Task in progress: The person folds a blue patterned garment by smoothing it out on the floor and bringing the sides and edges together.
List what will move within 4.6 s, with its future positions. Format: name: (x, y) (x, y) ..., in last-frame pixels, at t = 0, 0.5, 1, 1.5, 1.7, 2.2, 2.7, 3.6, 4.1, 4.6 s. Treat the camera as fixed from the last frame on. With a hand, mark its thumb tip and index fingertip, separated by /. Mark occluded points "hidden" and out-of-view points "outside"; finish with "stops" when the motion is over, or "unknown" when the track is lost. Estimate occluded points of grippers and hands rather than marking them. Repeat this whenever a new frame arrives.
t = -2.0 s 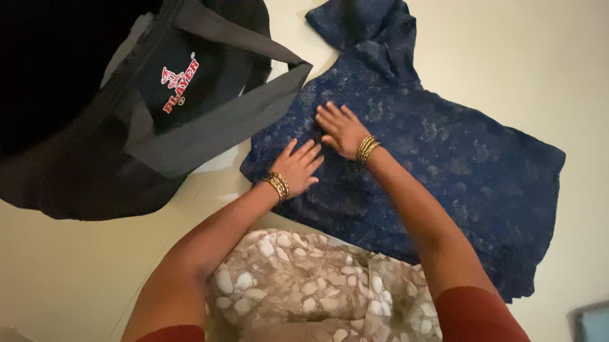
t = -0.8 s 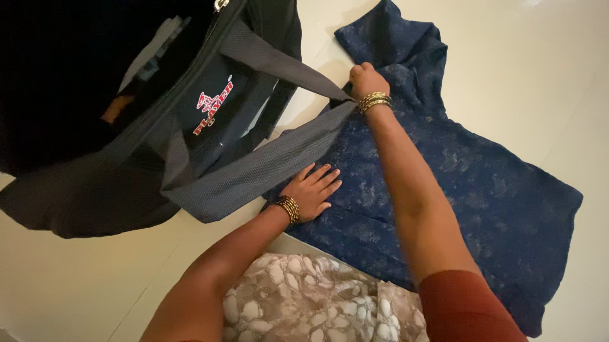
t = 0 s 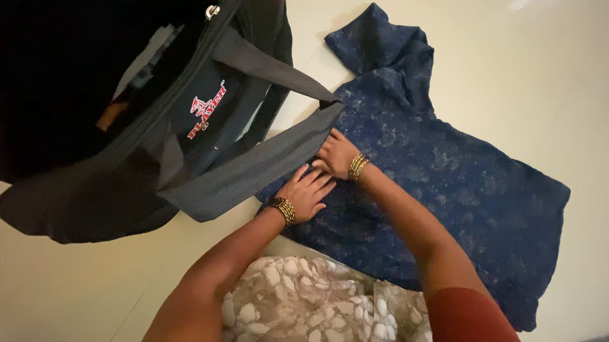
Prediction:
left hand: (324, 207)/(332, 182) (323, 205)/(333, 181) (323, 205)/(333, 181) (322, 205)/(331, 181) (321, 206)/(330, 182) (324, 206)/(334, 182) (329, 215)/(332, 186) (355, 241)/(352, 219) (353, 237)/(348, 215) (350, 237)/(345, 216)
right hand: (312, 164)/(308, 148) (328, 118)/(321, 94) (325, 141)/(327, 120) (329, 136)/(336, 108) (354, 141)/(367, 117) (414, 170)/(432, 151) (441, 218)/(462, 202) (480, 271)/(485, 261) (537, 304)/(542, 307) (520, 307)/(537, 312)

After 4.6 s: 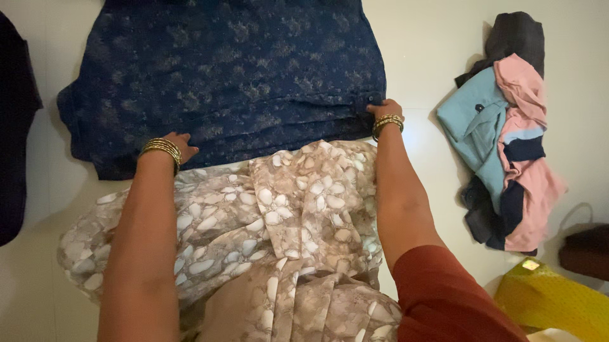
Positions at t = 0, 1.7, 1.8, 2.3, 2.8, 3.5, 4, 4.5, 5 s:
blue patterned garment: (229, 73) (225, 85) (229, 86) (220, 85) (218, 85) (216, 85) (208, 83) (213, 86) (211, 81)
left hand: (196, 149)/(186, 136) (51, 146)/(42, 139) (41, 137)/(32, 131) (74, 152)/(51, 158) (16, 136)/(15, 134) (102, 135)/(104, 131) (204, 129)/(205, 122) (208, 154)/(183, 119) (207, 163)/(192, 132)
right hand: (367, 112)/(381, 107) (348, 99)/(349, 92) (349, 105)/(361, 97) (356, 99)/(367, 89) (345, 102)/(359, 91) (356, 101)/(368, 84) (209, 139)/(198, 125) (246, 128)/(249, 110) (246, 136)/(248, 131)

